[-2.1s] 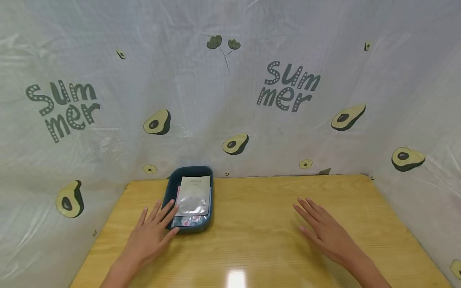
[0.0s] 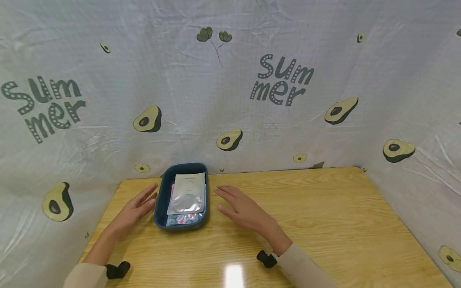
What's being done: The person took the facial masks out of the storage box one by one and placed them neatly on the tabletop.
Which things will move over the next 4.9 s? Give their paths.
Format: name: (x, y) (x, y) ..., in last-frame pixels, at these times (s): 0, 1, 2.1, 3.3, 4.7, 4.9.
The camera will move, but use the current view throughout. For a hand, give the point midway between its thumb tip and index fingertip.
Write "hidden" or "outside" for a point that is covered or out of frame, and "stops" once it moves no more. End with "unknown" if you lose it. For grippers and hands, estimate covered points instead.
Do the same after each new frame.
beige and silver facial mask packet: (187, 194) (187, 194) (187, 195) (185, 203) stops
right hand: (213, 198) (184, 176) (180, 176) (178, 184) (188, 180) (188, 181)

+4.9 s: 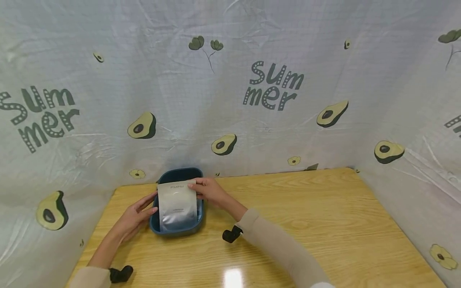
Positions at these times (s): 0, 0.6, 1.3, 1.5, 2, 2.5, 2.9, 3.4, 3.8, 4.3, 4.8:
beige and silver facial mask packet: (178, 206) (184, 192) (218, 183) (228, 187) (247, 191) (250, 190) (244, 191) (238, 194) (237, 197) stops
right hand: (184, 186) (191, 170) (220, 160) (229, 162) (248, 166) (251, 170) (246, 172) (239, 175) (236, 179) stops

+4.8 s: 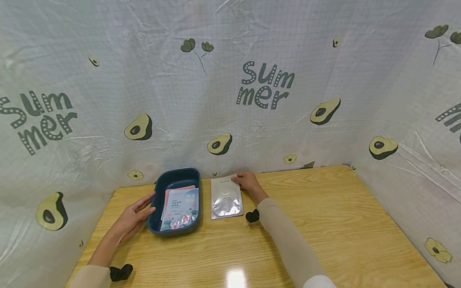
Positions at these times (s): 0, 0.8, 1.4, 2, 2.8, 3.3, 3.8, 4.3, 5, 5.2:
right hand: (233, 180) (218, 171) (195, 170) (173, 174) (170, 188) (172, 193) (172, 195) (169, 190) (175, 189) (175, 190)

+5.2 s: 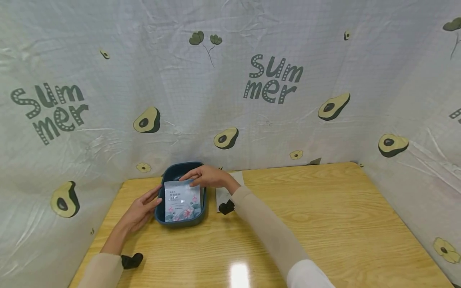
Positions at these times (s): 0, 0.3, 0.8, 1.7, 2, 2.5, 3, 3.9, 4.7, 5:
blue floral facial mask packet: (182, 201) (181, 201) (180, 200) (180, 196) (190, 181) (221, 167) (243, 169) (268, 182) (265, 188) (262, 187)
right hand: (182, 183) (184, 183) (187, 185) (188, 178) (198, 164) (230, 151) (250, 153) (274, 168) (266, 171) (264, 171)

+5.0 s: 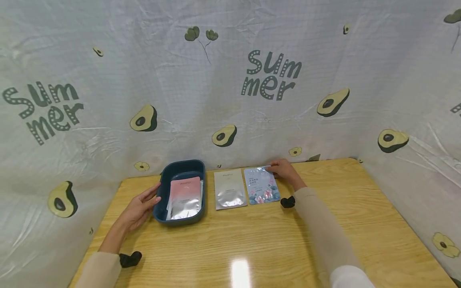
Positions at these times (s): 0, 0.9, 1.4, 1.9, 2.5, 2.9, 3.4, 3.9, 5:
right hand: (263, 169) (261, 167) (247, 162) (219, 163) (197, 167) (186, 169) (176, 174) (179, 180) (180, 179)

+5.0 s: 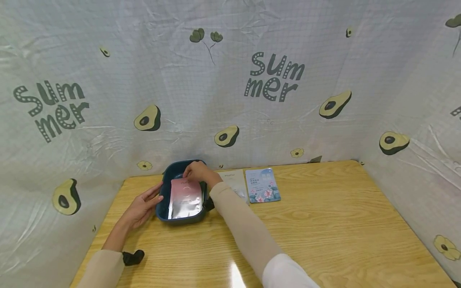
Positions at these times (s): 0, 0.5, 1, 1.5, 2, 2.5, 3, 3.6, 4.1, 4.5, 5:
pink and silver facial mask packet: (186, 198) (185, 197) (179, 195) (180, 194) (182, 191) (183, 188) (181, 186) (183, 180) (195, 176) (201, 173) (220, 172)
right hand: (182, 179) (183, 177) (176, 175) (177, 173) (180, 171) (180, 168) (179, 167) (182, 161) (195, 157) (204, 154) (224, 152)

